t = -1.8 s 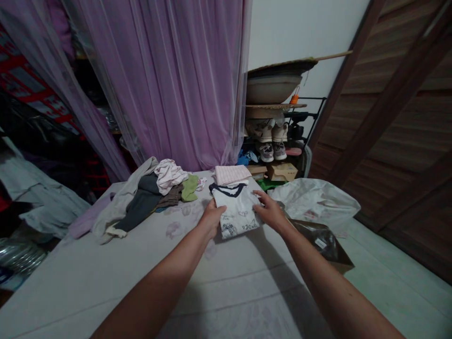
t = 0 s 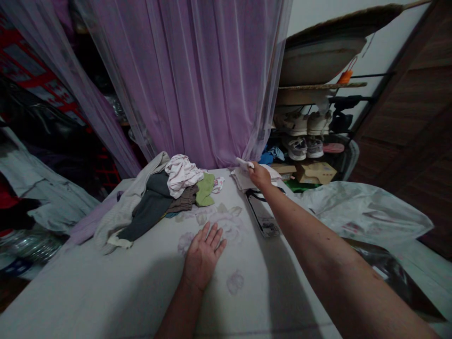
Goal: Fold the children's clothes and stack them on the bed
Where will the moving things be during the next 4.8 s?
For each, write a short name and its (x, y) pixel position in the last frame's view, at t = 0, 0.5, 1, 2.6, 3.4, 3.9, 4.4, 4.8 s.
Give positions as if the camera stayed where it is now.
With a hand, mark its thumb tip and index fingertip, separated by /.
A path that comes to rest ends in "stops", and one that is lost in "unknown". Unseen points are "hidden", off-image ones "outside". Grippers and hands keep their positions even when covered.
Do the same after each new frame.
white printed shirt with dark collar: (268, 213) (268, 213) (279, 212) (255, 176) (252, 176) (252, 176) (252, 175) (272, 199)
pink striped garment: (258, 169) (221, 221) stops
left hand: (202, 231)/(209, 221) (185, 233)/(197, 221) (192, 231)/(199, 221) (196, 231)/(202, 220) (197, 230)/(203, 219) (197, 230)/(203, 219) (198, 228)/(206, 219) (212, 224)/(209, 217)
right hand: (249, 167)/(247, 164) (243, 242)/(229, 228) (295, 214)/(301, 217) (264, 171)/(262, 171) (255, 173)/(257, 172) unknown

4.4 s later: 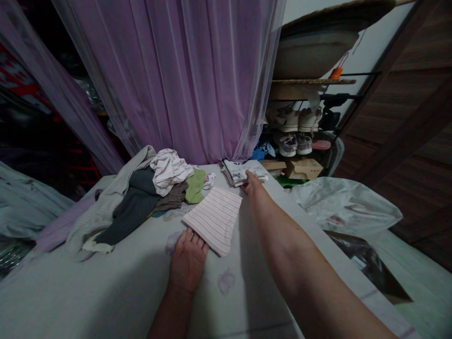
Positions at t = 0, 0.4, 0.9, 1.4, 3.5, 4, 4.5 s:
white printed shirt with dark collar: (244, 171) (262, 195) (274, 233) (273, 232) (280, 235) (281, 238) (277, 238)
pink striped garment: (215, 218) (214, 218) (198, 242) (194, 310) stops
plain white child's top: hidden hidden hidden hidden (220, 224) (209, 235) (209, 235)
left hand: (187, 229)/(195, 218) (202, 223)/(199, 216) (185, 247)/(153, 232) (252, 240)/(243, 244) (207, 221)/(206, 215) (278, 294)/(283, 264) (280, 293)/(276, 259)
right hand: (244, 170)/(246, 170) (267, 197)/(269, 197) (278, 257)/(275, 258) (291, 236)/(300, 248) (305, 241)/(296, 238) (307, 242)/(305, 244) (283, 246)/(280, 228)

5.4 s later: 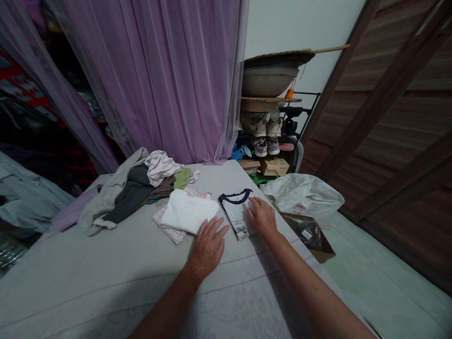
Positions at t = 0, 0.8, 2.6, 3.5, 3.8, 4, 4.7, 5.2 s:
pink striped garment: (169, 229) (169, 229) (162, 178) (168, 190) stops
plain white child's top: (189, 212) (182, 231) (165, 201) (175, 262) (161, 264) (164, 261) (178, 273) (178, 269)
left hand: (219, 239)/(227, 227) (147, 221)/(154, 220) (157, 205)/(139, 189) (146, 247)/(142, 244) (131, 260)/(134, 253) (133, 261)/(134, 255) (123, 245)/(115, 235) (113, 271)/(111, 249)
right hand: (249, 208)/(248, 197) (169, 282)/(165, 279) (181, 201)/(182, 202) (218, 256)/(217, 243) (182, 265)/(188, 253) (190, 260)/(186, 258) (233, 249)/(232, 233) (221, 227)/(218, 223)

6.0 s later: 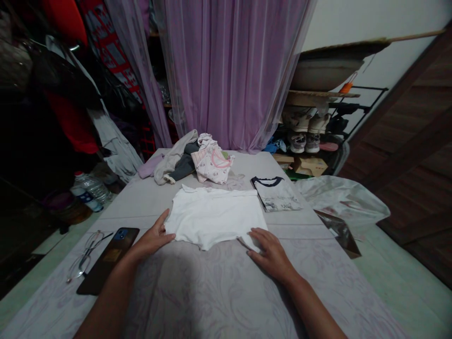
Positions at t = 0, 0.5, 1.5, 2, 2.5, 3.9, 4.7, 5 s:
left hand: (176, 233)/(168, 211) (167, 224)/(163, 207) (182, 239)/(187, 233) (181, 239)/(185, 240) (187, 218)/(189, 219) (175, 216)/(172, 217) (165, 222)/(165, 217) (171, 224)/(174, 213)
right hand: (249, 250)/(248, 235) (263, 245)/(253, 239) (260, 234)/(259, 233) (265, 240)/(262, 239) (261, 224)/(261, 226) (267, 224)/(270, 214) (265, 226)/(267, 217) (268, 227)/(271, 218)

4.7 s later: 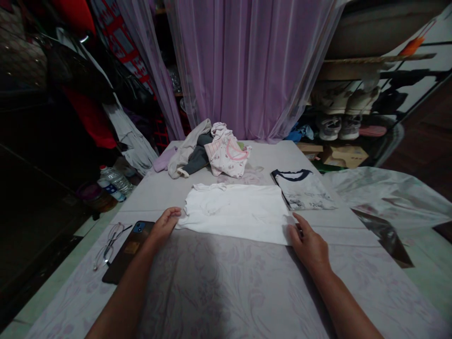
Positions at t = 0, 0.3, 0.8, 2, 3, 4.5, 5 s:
left hand: (180, 216)/(180, 211) (186, 218)/(189, 207) (187, 211)/(188, 204) (189, 211)/(186, 215) (187, 219)/(190, 209) (191, 218)/(188, 205) (183, 224)/(184, 213)
right hand: (290, 225)/(291, 214) (293, 226)/(297, 216) (294, 228)/(294, 219) (294, 226)/(294, 217) (291, 226)/(292, 218) (297, 231)/(296, 222) (297, 231)/(297, 221)

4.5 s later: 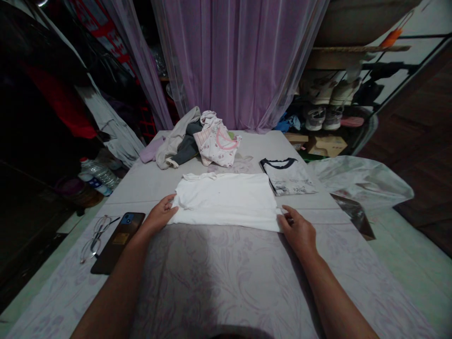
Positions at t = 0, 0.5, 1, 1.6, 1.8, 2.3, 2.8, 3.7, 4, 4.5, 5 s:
left hand: (181, 208)/(178, 197) (173, 215)/(174, 204) (215, 234)/(218, 219) (202, 208)/(203, 207) (202, 212)/(202, 207) (200, 211)/(208, 201) (220, 230)/(223, 212) (183, 189)/(184, 189) (190, 179)/(188, 173) (189, 178)/(190, 177) (186, 186)/(187, 185)
right hand: (280, 215)/(281, 207) (281, 215)/(281, 207) (234, 238)/(229, 219) (269, 213)/(265, 211) (270, 212)/(269, 209) (274, 211)/(271, 200) (250, 226)/(247, 209) (269, 187)/(264, 184) (262, 178)/(257, 172) (261, 176)/(258, 176) (267, 189)/(264, 189)

